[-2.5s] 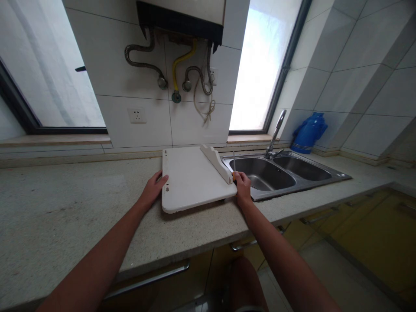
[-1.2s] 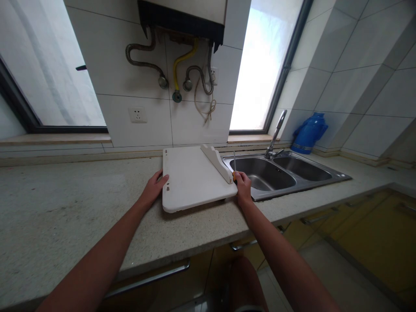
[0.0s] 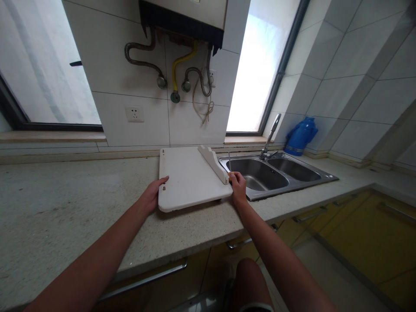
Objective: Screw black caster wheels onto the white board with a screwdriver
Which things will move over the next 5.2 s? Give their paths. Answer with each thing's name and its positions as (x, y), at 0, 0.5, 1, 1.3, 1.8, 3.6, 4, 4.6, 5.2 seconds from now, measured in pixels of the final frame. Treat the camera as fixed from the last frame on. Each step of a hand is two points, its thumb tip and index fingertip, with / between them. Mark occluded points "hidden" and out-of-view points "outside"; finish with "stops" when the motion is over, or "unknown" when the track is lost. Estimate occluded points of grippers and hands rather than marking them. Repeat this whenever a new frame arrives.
white board with black caster wheels: (192, 178) (189, 176) (184, 175) (183, 174) (183, 174) hidden (159, 178) (183, 176) (197, 180)
right hand: (228, 172)/(229, 171) (225, 173)/(225, 172) (221, 175)/(222, 173) (220, 176)/(221, 174) (218, 177)/(219, 175) (217, 178)/(219, 176) unknown

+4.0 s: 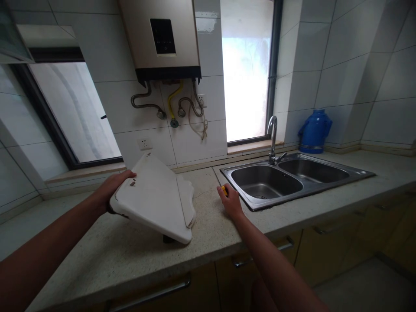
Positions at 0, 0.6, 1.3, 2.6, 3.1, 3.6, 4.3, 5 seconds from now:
white board with black caster wheels: (156, 196) (175, 192) (192, 194) (187, 194) (181, 193) (185, 194) (186, 192) (188, 197)
yellow and black screwdriver: (223, 190) (224, 189) (228, 188) (208, 195) (203, 197) (205, 191) (208, 190) (235, 216)
left hand: (137, 176)/(131, 176) (170, 161)/(166, 163) (199, 150)/(194, 151) (197, 154)/(191, 153) (152, 191)/(157, 187) (194, 230)/(201, 227) (191, 225)/(188, 220) (176, 227)/(171, 223)

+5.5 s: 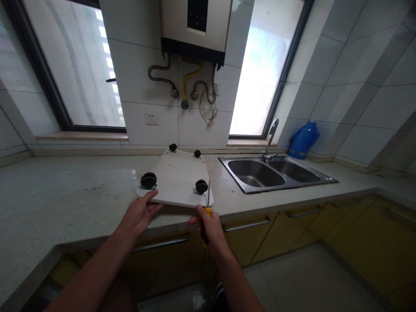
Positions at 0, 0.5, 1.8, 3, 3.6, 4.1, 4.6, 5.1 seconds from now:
white board with black caster wheels: (178, 177) (153, 179) (135, 182) stops
yellow and black screwdriver: (208, 212) (187, 231) (170, 200) (166, 195) (165, 192) (147, 193) (132, 192) (126, 187)
left hand: (157, 193)/(155, 189) (107, 189)/(103, 187) (140, 209)/(151, 189) stops
right hand: (196, 200)/(196, 210) (184, 222)/(174, 231) (171, 203)/(168, 203) (166, 198)/(165, 200) (165, 196)/(165, 197) (143, 193)/(160, 186) (118, 166)/(146, 165) (124, 155)/(128, 159)

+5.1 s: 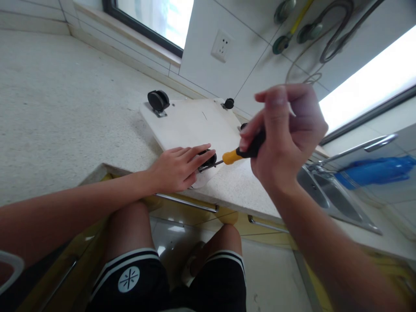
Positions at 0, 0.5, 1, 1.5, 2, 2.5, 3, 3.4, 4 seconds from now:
yellow and black screwdriver: (235, 155) (246, 170) (249, 167) (248, 162) (250, 164) (247, 162) (248, 159) stops
right hand: (280, 96)/(271, 108) (313, 149)/(283, 154) (294, 148)/(280, 154) (281, 153)/(293, 142) (270, 159)/(299, 134) (257, 156)/(292, 140) (261, 155)/(291, 130) (260, 153)/(292, 133) (260, 153)/(286, 129)

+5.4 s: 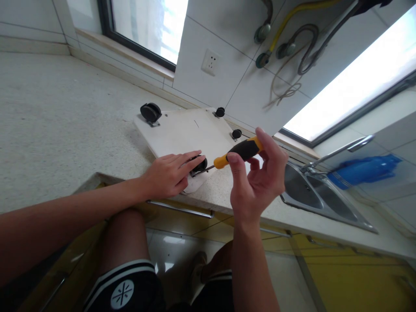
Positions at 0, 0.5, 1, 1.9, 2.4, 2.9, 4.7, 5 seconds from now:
white board with black caster wheels: (188, 140) (188, 140) (188, 140) (188, 140) (187, 140) (188, 140) (197, 142) (195, 141)
yellow and black screwdriver: (228, 159) (225, 157) (225, 155) (228, 160) (229, 163) (246, 164) (301, 224) (266, 181)
left hand: (186, 174)/(205, 158) (186, 175)/(204, 158) (186, 174)/(204, 158) (186, 173)/(204, 158) (185, 173)/(204, 158) (186, 174)/(205, 154) (198, 171)/(210, 163) (190, 169)/(203, 157)
right hand: (236, 155)/(260, 130) (238, 158)/(258, 132) (238, 156)/(256, 126) (240, 156)/(267, 131) (238, 158)/(269, 134) (258, 162)/(308, 138) (329, 234)/(375, 243) (275, 181)/(318, 175)

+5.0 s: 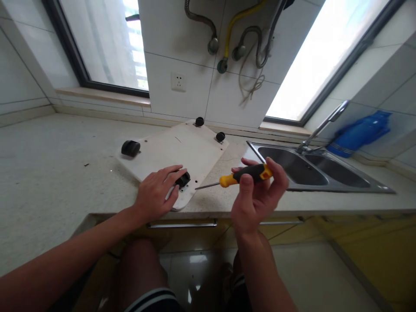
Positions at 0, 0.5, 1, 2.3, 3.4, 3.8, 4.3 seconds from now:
yellow and black screwdriver: (234, 179) (215, 172) (215, 169) (206, 166) (206, 167) (207, 165) (210, 168)
right hand: (244, 175)/(272, 160) (221, 168)/(235, 152) (222, 164)/(235, 149) (215, 158)/(221, 138) (215, 160)/(223, 140) (216, 159)/(225, 135) (206, 152)/(219, 160)

